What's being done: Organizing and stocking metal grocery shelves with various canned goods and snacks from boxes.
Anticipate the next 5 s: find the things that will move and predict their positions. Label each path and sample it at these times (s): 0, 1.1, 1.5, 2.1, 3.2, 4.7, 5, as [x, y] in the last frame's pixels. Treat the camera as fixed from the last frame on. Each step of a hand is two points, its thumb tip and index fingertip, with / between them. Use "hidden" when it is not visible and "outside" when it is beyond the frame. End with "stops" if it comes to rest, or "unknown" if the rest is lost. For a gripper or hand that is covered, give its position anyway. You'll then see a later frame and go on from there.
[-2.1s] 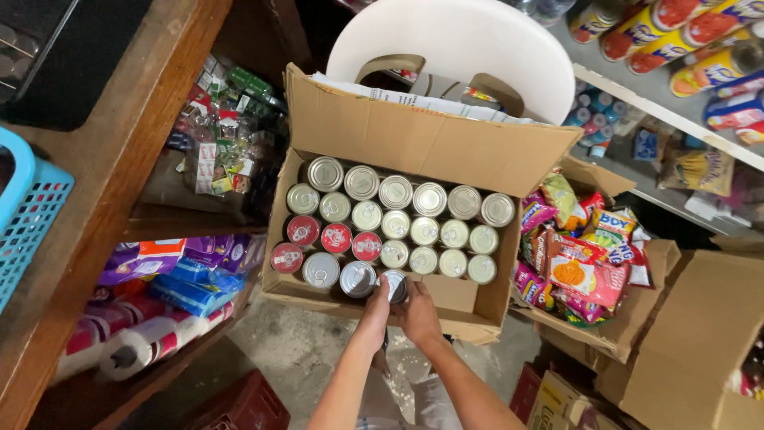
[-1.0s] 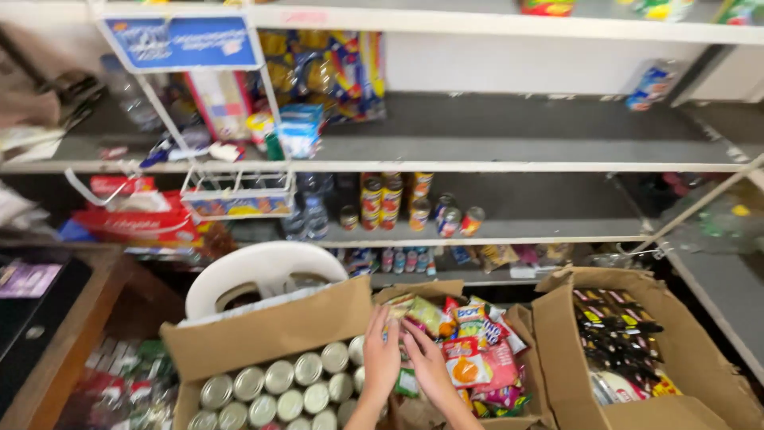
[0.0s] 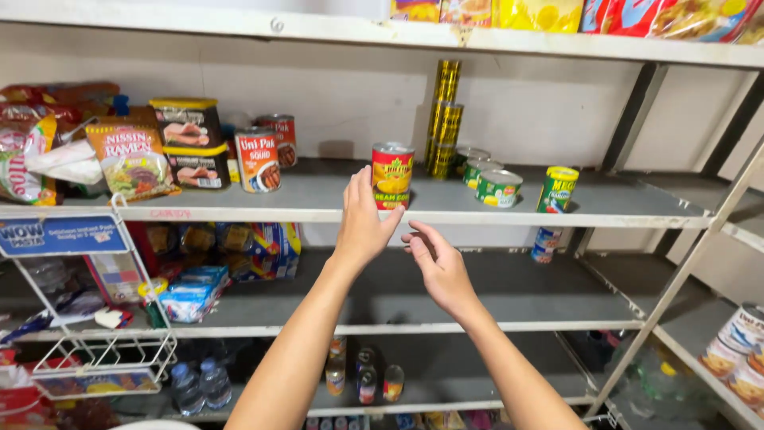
red and yellow cream corn can: [392, 176] [400, 175] [410, 176] [398, 178] outside outside outside
left hand: [400, 209]/[365, 167] [424, 208]/[379, 168] [422, 213]/[388, 165] [422, 207]/[381, 160] [253, 414]/[278, 413] outside outside
right hand: [414, 239]/[410, 223] [405, 192]/[416, 164] [402, 204]/[409, 173] [400, 212]/[415, 166] [315, 382]/[283, 404] outside outside

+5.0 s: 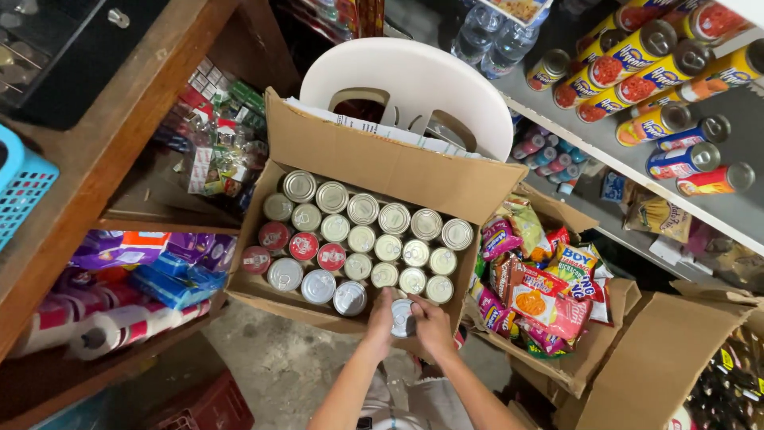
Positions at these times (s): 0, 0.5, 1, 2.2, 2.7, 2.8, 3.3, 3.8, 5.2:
red and yellow cream corn can: [403, 318] [396, 304] [392, 302] [393, 303] [388, 311] stops
left hand: [384, 290]/[392, 291] [376, 284]/[386, 293] [373, 294]/[390, 314] [366, 306]/[371, 301] [381, 317]/[375, 305] [398, 320]/[384, 300] [504, 295]/[495, 263] outside unknown
right hand: [413, 304]/[411, 294] [407, 292]/[404, 290] [405, 294]/[402, 292] [408, 306]/[411, 304] [409, 306]/[408, 303] [406, 312]/[404, 307] [519, 290]/[504, 274] outside unknown

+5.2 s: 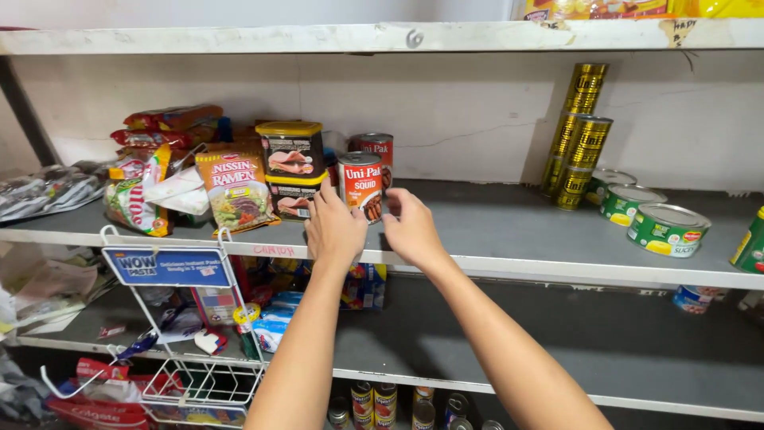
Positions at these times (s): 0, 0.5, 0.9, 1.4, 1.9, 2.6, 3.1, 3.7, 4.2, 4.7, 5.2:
red Uni-Pak squid can: [362, 188] [360, 176] [368, 183] [379, 183] [393, 264] outside outside outside outside outside outside
left hand: [356, 211]/[323, 178] [356, 211]/[330, 170] [347, 207]/[341, 177] [345, 206]/[336, 177] [361, 258]/[355, 228] outside outside outside outside outside outside
right hand: [385, 211]/[387, 188] [352, 204]/[389, 159] [348, 206]/[377, 186] [346, 204]/[395, 180] [345, 281]/[404, 246] outside outside outside outside outside outside

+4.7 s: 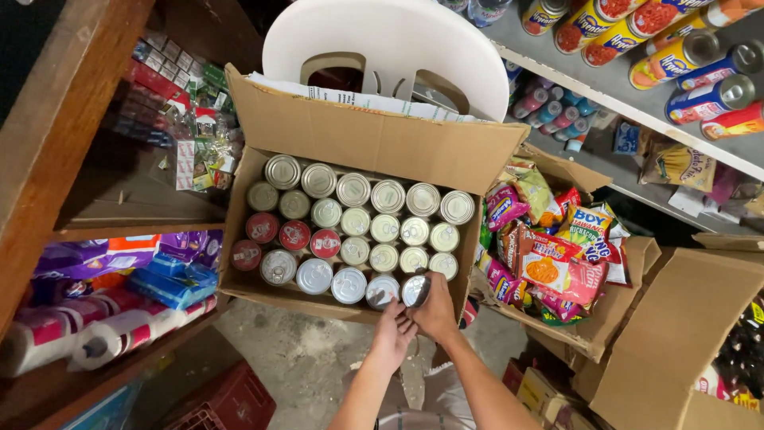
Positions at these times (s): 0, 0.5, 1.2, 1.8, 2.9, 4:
left hand: [393, 299]/[407, 304] [393, 305]/[403, 310] [399, 309]/[396, 303] [411, 322]/[403, 300] [554, 295]/[551, 269] unknown
right hand: [410, 308]/[426, 275] [411, 312]/[423, 276] [409, 314]/[420, 282] [427, 288]/[425, 278] [615, 326]/[583, 300] unknown

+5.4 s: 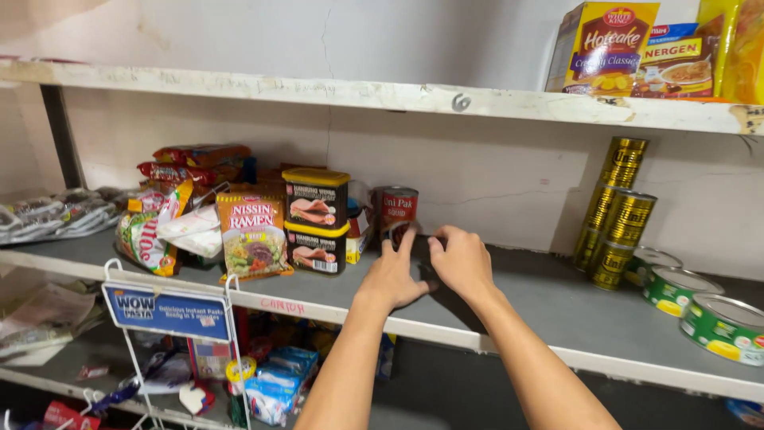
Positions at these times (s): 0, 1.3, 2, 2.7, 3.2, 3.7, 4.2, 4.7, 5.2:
red Uni-Pak squid can: [398, 215] [396, 223] [392, 240] outside outside outside outside outside outside
left hand: [429, 284]/[411, 225] [420, 292]/[386, 229] [403, 271]/[369, 234] outside/[376, 420] outside outside outside outside outside
right hand: [433, 239]/[435, 237] [392, 233]/[415, 204] [380, 249]/[391, 207] outside/[382, 372] outside outside outside outside outside

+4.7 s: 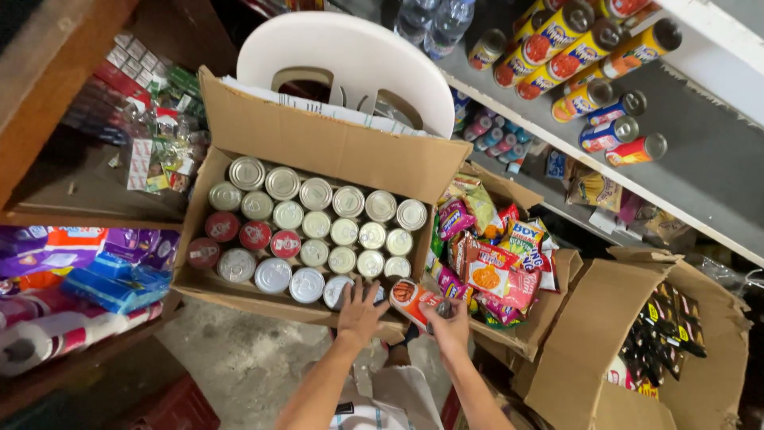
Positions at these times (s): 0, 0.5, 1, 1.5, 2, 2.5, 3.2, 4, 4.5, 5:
left hand: [381, 326]/[387, 302] [381, 327]/[390, 297] [381, 327]/[387, 289] [386, 328]/[384, 286] [387, 327]/[378, 283] [386, 327]/[377, 285] [415, 301]/[383, 287] [411, 297]/[392, 281] [433, 327]/[410, 282] [429, 325]/[407, 284]
right hand: [424, 305]/[442, 302] [415, 315]/[440, 292] [413, 331]/[419, 297] [406, 326]/[404, 288] [417, 313]/[411, 280] [409, 324]/[404, 290] [418, 310]/[421, 302] [409, 304]/[422, 300] [428, 291]/[425, 298] [426, 305]/[424, 304]

